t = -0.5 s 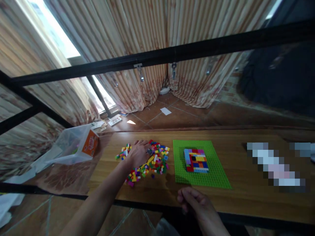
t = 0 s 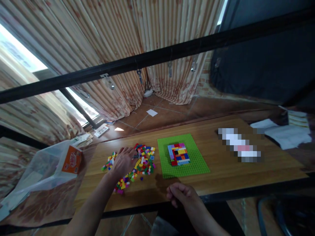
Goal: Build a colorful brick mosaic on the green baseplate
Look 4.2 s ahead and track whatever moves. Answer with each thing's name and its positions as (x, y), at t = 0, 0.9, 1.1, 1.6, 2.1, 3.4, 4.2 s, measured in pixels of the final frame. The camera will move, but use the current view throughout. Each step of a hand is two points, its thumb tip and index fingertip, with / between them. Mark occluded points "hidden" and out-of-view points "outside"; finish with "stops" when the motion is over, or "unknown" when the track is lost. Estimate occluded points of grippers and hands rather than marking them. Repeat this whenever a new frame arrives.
pale blue-gray brick: hidden (183, 177) (185, 167) (182, 157) (180, 157) (183, 162) hidden
left hand: (136, 158)/(136, 157) (183, 178)/(182, 171) (178, 172)/(178, 167) (168, 169)/(170, 162) (169, 170)/(172, 164) (175, 173)/(181, 160) (178, 169)/(181, 157)
right hand: (171, 186)/(167, 193) (183, 184)/(179, 174) (185, 171)/(185, 164) (181, 161)/(179, 154) (179, 156)/(184, 156) (188, 164)/(180, 158) (183, 165)/(179, 155)

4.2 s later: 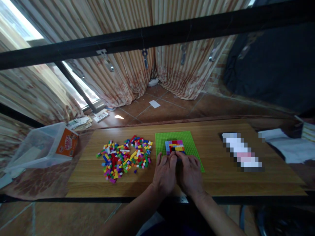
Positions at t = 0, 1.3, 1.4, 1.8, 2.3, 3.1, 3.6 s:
small blue brick: (148, 151) (148, 154) (152, 157) (181, 183) (189, 167) (183, 156) (182, 157)
left hand: (173, 167)/(178, 156) (147, 157)/(148, 147) (152, 161)/(154, 153) (181, 181)/(180, 178) (165, 174)/(167, 166) (166, 175)/(169, 168) (166, 176)/(170, 169)
right hand: (179, 164)/(176, 153) (189, 173)/(191, 162) (190, 174)/(191, 164) (180, 190)/(177, 179) (191, 170)/(189, 164) (182, 157)/(182, 151) (191, 161)/(187, 153)

